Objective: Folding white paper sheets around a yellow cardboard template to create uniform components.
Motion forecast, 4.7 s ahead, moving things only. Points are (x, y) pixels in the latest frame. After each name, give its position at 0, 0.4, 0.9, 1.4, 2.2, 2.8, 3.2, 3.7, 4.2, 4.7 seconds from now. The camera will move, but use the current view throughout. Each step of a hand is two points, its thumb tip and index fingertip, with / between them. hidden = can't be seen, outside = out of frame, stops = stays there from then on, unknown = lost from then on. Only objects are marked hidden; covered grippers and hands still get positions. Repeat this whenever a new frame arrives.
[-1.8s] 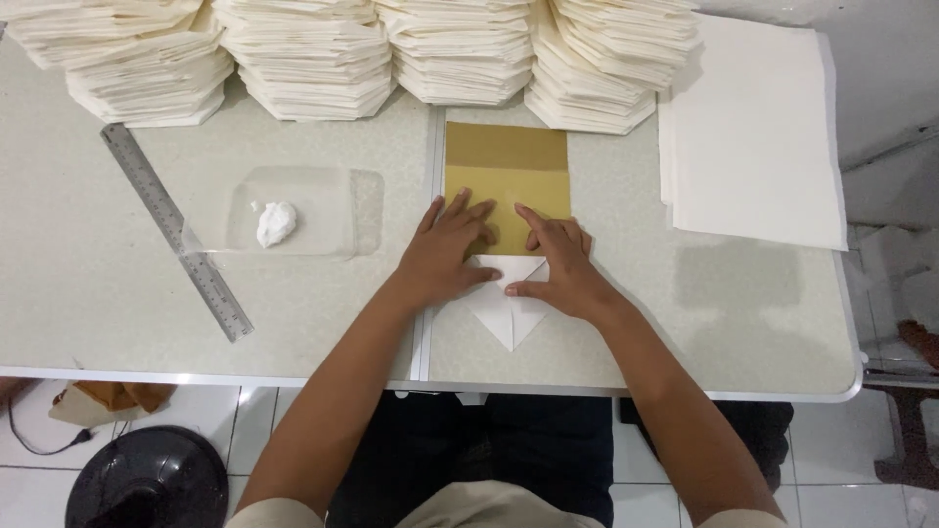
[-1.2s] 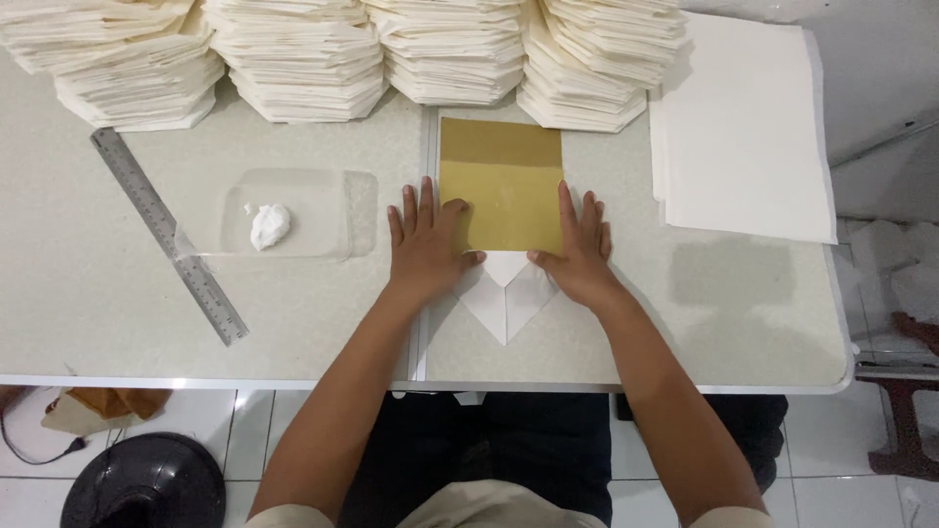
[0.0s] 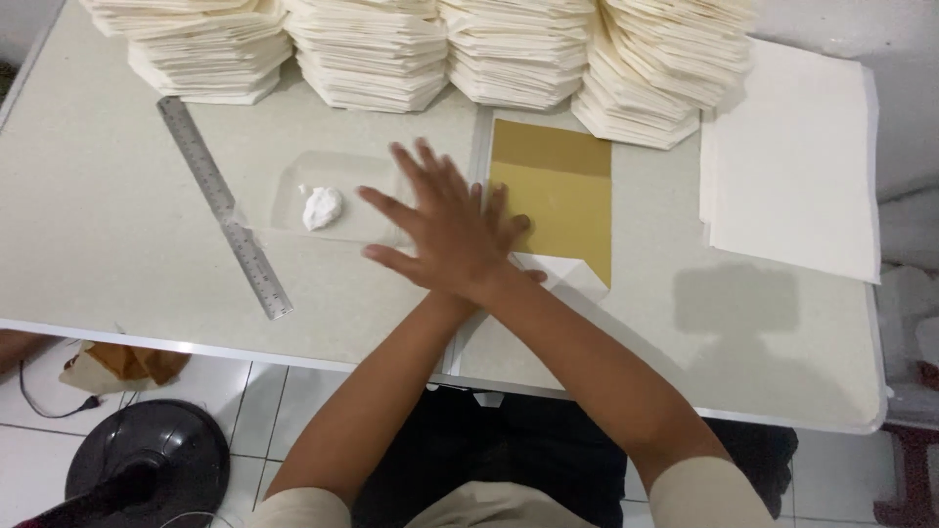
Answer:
yellow cardboard template: (552, 202) (552, 202) (552, 202) (552, 202) (552, 202) (551, 205) (554, 213) (563, 229) stops
folded white paper bag: (563, 279) (563, 279) (563, 279) (563, 279) (553, 307) (551, 303) (567, 312) (586, 331) (593, 328) (581, 323)
left hand: (545, 278)/(526, 218) (536, 284)/(534, 231) (539, 263)/(527, 223) (542, 262)/(528, 224) (540, 271)/(526, 267) (536, 244)/(527, 243) (526, 321)/(543, 249) (528, 308)/(548, 294) (535, 323)/(539, 309) (534, 336)/(543, 329)
right hand: (364, 250)/(359, 191) (342, 235)/(334, 188) (556, 320)/(553, 281) (546, 321)/(544, 284) (579, 329)/(582, 267) (562, 301)/(540, 285) (570, 305)/(557, 289) (579, 329)/(586, 316) (580, 351)/(602, 356) (583, 369)/(574, 365)

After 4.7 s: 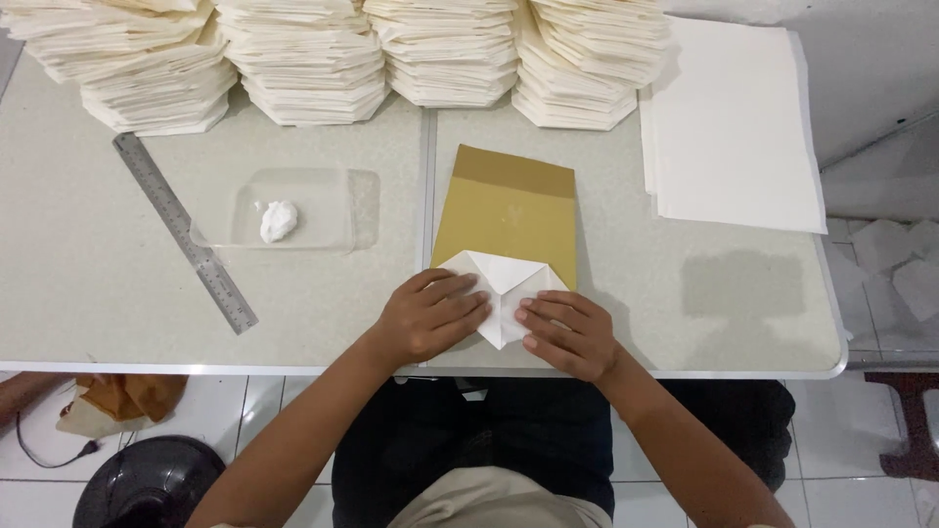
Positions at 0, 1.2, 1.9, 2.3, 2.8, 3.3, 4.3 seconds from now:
left hand: (485, 320)/(492, 312) (495, 302)/(489, 300) (490, 291)/(487, 284) (486, 285)/(483, 260) (489, 284)/(475, 259) (489, 284)/(475, 257) (477, 298)/(477, 286)
right hand: (531, 345)/(520, 342) (505, 312)/(514, 254) (499, 300)/(517, 250) (501, 293)/(526, 217) (482, 312)/(528, 217) (499, 321)/(543, 224) (555, 300)/(552, 255)

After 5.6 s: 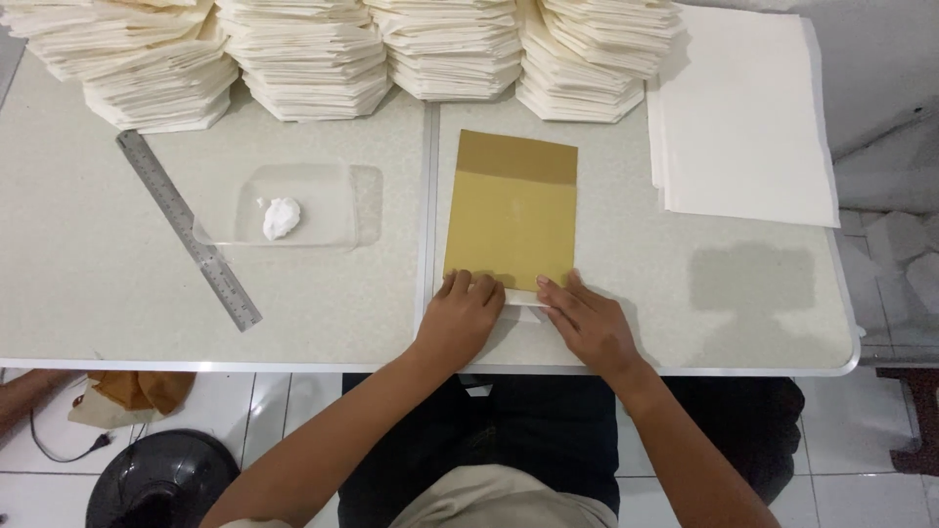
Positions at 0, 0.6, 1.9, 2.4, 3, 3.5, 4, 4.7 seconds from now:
yellow cardboard template: (512, 211) (511, 212) (543, 191) (557, 183) (566, 183) (566, 208) stops
folded white paper bag: (521, 307) (516, 306) (453, 212) (441, 207) (511, 269) (534, 270) stops
left hand: (489, 300)/(496, 287) (503, 343)/(501, 292) (466, 246)/(447, 216) (399, 228)/(404, 236) (434, 204)/(433, 201) (501, 212)/(488, 178) (469, 206)/(465, 166) (503, 224)/(513, 190)
right hand: (544, 307)/(536, 278) (514, 310)/(529, 250) (625, 145)/(695, 126) (648, 140)/(726, 128) (591, 180)/(638, 117) (546, 212)/(559, 147) (500, 225)/(514, 168) (527, 229)/(545, 179)

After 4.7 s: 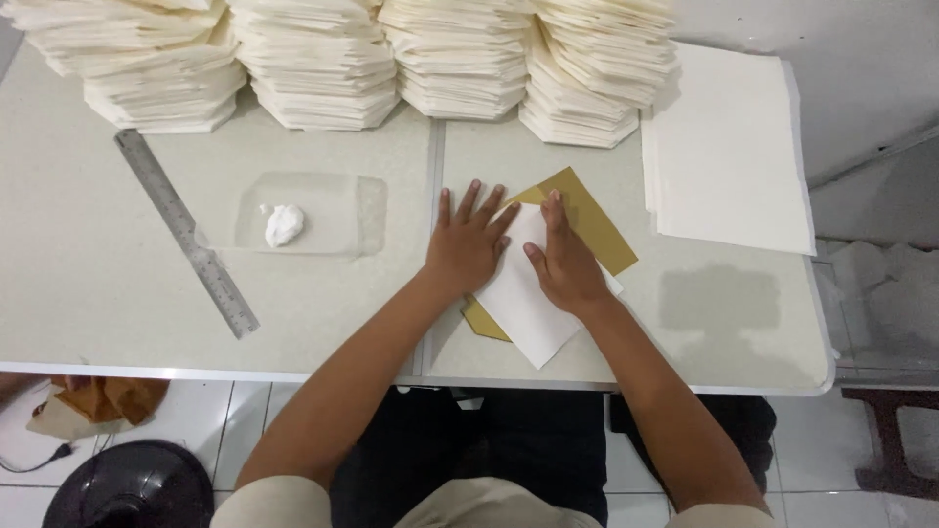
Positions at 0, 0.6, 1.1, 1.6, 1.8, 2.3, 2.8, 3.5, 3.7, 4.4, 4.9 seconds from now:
yellow cardboard template: (565, 227) (565, 227) (565, 227) (565, 227) (565, 227) (565, 227) (565, 227) (565, 227) (565, 227) (505, 292) (504, 293)
folded white paper bag: (528, 282) (528, 282) (528, 282) (541, 288) (576, 282) (552, 103) (634, 6) (618, 14) (613, 5) stops
left hand: (508, 240)/(517, 207) (509, 241)/(514, 207) (511, 241)/(515, 206) (523, 244)/(510, 204) (547, 231)/(531, 211) (487, 83)/(464, 97) outside (662, 38)/outside (629, 117)/(648, 64) (518, 283)/(500, 235) (512, 281)/(495, 234)
right hand: (530, 246)/(550, 199) (523, 326)/(550, 267) (588, 314)/(662, 260) (600, 284)/(677, 219) (627, 264)/(744, 217) (657, 212)/(728, 178) (640, 211)/(696, 172) (632, 212)/(681, 169) (634, 212)/(682, 171) (654, 216)/(720, 178) (669, 219)/(728, 167)

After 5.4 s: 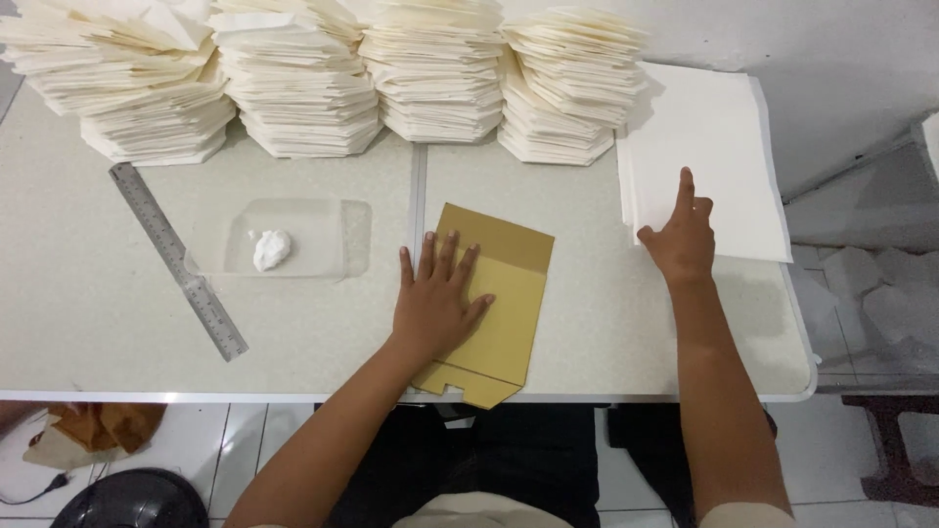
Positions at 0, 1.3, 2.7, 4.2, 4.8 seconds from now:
flat white paper sheet: (704, 160) (701, 159) (583, 214) (441, 145) (420, 169)
left hand: (490, 295)/(475, 249) (491, 297)/(473, 246) (455, 254)/(462, 250) (479, 241)/(476, 230) (461, 261)/(470, 218)
right hand: (648, 232)/(687, 175) (744, 218)/(821, 169) (666, 311)/(777, 264) (565, 232)/(608, 222) (582, 265)/(568, 239)

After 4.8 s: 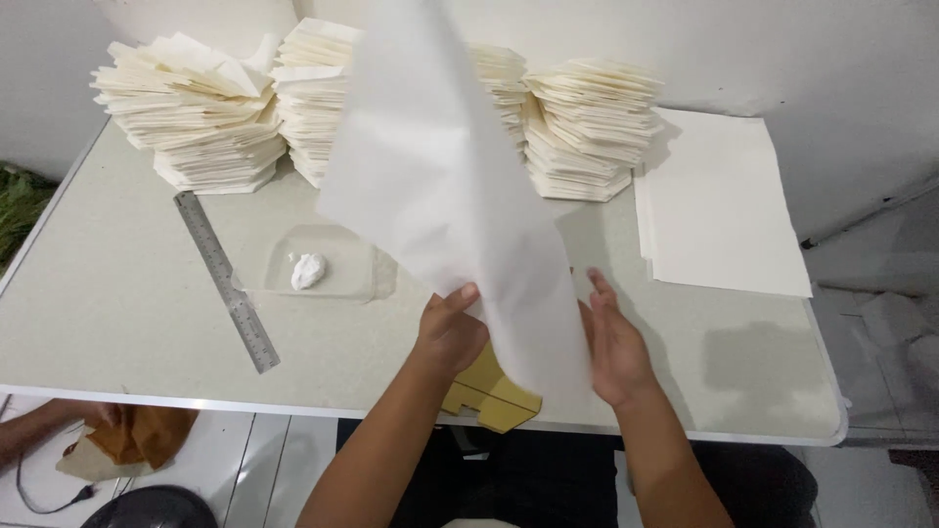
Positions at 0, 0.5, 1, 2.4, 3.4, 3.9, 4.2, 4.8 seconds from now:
yellow cardboard template: (491, 384) (491, 384) (486, 350) (445, 298) (495, 290) (496, 284) stops
flat white paper sheet: (448, 198) (523, 226) (643, 311) (546, 331) (503, 382) stops
left hand: (482, 281)/(491, 243) (505, 319)/(487, 323) (486, 474)/(483, 348) (391, 371)/(421, 341) (500, 363)/(521, 337) (501, 370)/(525, 351) (498, 374)/(525, 355) (499, 372)/(527, 359)
right hand: (597, 292)/(585, 268) (674, 305)/(753, 265) (758, 320)/(842, 273) (656, 314)/(693, 256) (603, 324)/(618, 266) (561, 343)/(586, 283) (574, 317)/(605, 260) (555, 312)/(576, 246)

